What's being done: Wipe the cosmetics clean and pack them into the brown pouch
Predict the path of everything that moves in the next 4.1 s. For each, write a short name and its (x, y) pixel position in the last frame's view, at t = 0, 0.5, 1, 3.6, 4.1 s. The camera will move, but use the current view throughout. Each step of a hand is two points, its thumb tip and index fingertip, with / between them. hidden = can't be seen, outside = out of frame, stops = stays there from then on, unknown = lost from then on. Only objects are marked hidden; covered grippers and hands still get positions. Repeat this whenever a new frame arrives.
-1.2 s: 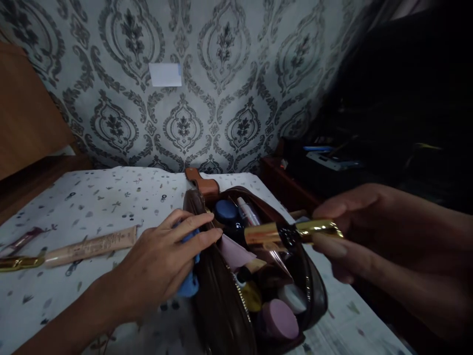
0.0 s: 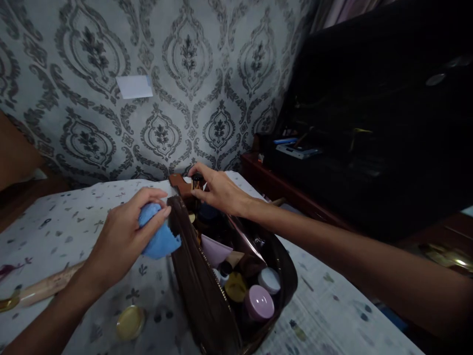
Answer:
blue cleaning cloth: (157, 233) (156, 258) (127, 284) hidden (132, 336)
left hand: (169, 207)/(165, 197) (169, 232)/(167, 229) (138, 259)/(140, 248) unknown
right hand: (194, 191)/(187, 177) (197, 200)/(198, 203) (213, 188)/(210, 195) (286, 351)/(264, 325) (279, 344)/(255, 312)

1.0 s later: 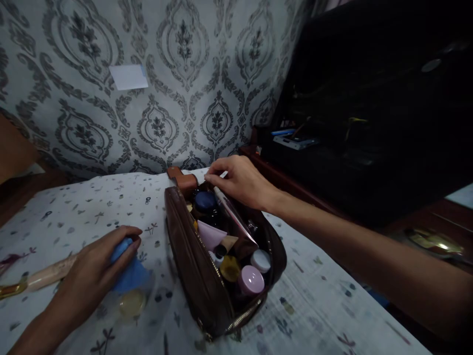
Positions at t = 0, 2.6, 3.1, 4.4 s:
blue cleaning cloth: (129, 267) hidden (136, 313) outside
small yellow jar with cream lid: (132, 303) (132, 303) hidden (141, 326)
right hand: (209, 177)/(206, 184) (273, 317)/(255, 297) (267, 312)/(247, 286) outside/(147, 347)

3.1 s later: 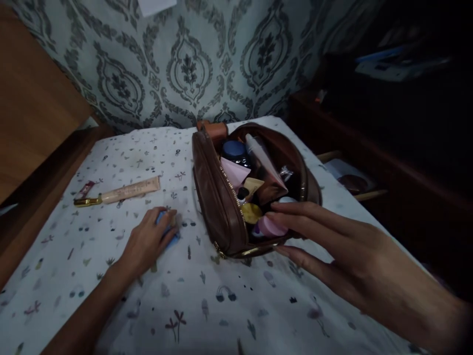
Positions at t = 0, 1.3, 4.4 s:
blue cleaning cloth: (169, 229) (167, 255) hidden
left hand: (171, 224)/(173, 213) (160, 236)/(169, 230) unknown
right hand: (282, 240)/(265, 218) (164, 249)/(177, 247) (184, 250)/(171, 248)

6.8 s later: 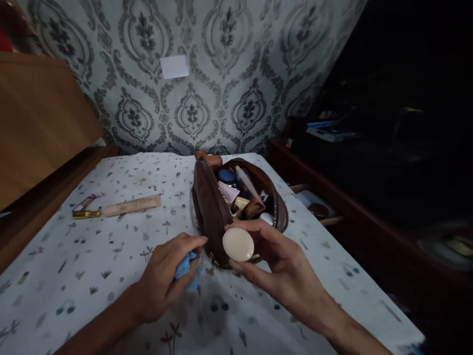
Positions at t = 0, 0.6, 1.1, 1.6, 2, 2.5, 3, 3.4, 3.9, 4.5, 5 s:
blue cleaning cloth: (188, 270) (174, 252) (215, 198) (208, 202) (202, 205) (129, 223) (136, 230) (143, 235) (153, 244) (148, 253) (145, 257)
small yellow jar with cream lid: (238, 245) (248, 207) (252, 160) (214, 167) (213, 171) (212, 175) stops
short shiny gold tube: (87, 213) (87, 213) (87, 213) (87, 213) (87, 213) (87, 213) (87, 213) (90, 214) (156, 223) (162, 245) (160, 251)
left hand: (192, 261)/(205, 241) (179, 240)/(190, 228) (207, 194)/(236, 182) (198, 200)/(226, 184) (195, 204)/(217, 184) (133, 219)/(141, 210) (79, 217)/(89, 204) (85, 218)/(92, 216) (163, 228)/(165, 225) (154, 234)/(146, 244) (154, 233)/(153, 240)
right hand: (229, 257)/(231, 230) (242, 213)/(240, 194) (244, 167)/(249, 158) (217, 170)/(211, 168) (220, 174)/(211, 174) (222, 161)/(230, 174) (149, 262)/(171, 275) (137, 256)/(154, 266) (163, 241)/(161, 234) (158, 257)/(167, 254) (164, 255)/(166, 252)

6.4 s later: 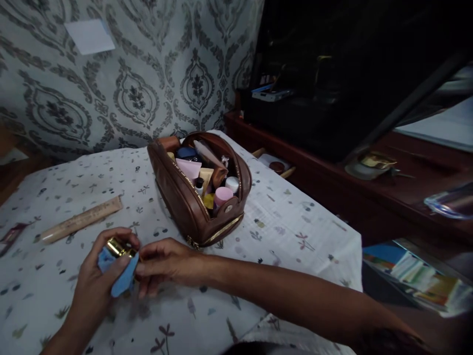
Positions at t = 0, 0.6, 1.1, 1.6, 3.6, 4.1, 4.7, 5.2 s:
blue cleaning cloth: (120, 270) (122, 285) (129, 269) (174, 282) (167, 215) (173, 214) (180, 213) (173, 185)
short shiny gold tube: (118, 248) (127, 253) (137, 248) (204, 259) hidden (241, 174) (203, 198) (199, 196)
left hand: (131, 244)/(128, 237) (124, 250)/(138, 239) (141, 253)/(140, 247) (188, 266)/(190, 236) (192, 172)/(192, 185) unknown
right hand: (133, 273)/(133, 270) (124, 288)/(131, 256) (134, 260)/(129, 237) (221, 264)/(210, 243) unknown

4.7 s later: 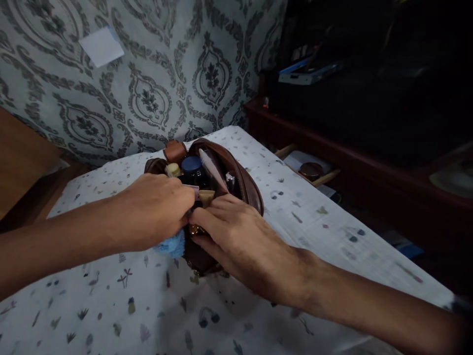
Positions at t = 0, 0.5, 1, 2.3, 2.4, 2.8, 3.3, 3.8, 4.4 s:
blue cleaning cloth: (171, 244) (147, 231) (146, 241) (142, 276) (143, 276) (119, 266) (69, 238) (74, 230) (96, 264)
short shiny gold tube: (196, 229) (194, 225) hidden (184, 223) hidden hidden hidden hidden hidden
small pink lip gloss: (53, 239) (53, 239) (53, 239) (53, 239) (53, 239) (53, 239) (57, 233) (62, 227) (122, 265)
left hand: (182, 210)/(180, 214) (171, 196)/(171, 208) (164, 212)/(169, 212) (156, 278)/(161, 254) (149, 274)/(156, 255) (113, 260)/(126, 251) (68, 230)/(59, 226) (68, 229)/(69, 220) (91, 255)/(99, 239)
right hand: (200, 235)/(194, 234) (197, 227)/(193, 233) (197, 229)/(185, 228) (229, 260)/(211, 262) (218, 282)/(198, 286) (152, 302)/(143, 320) (107, 290)/(118, 291) (109, 283)/(128, 269) (128, 264)/(137, 255)

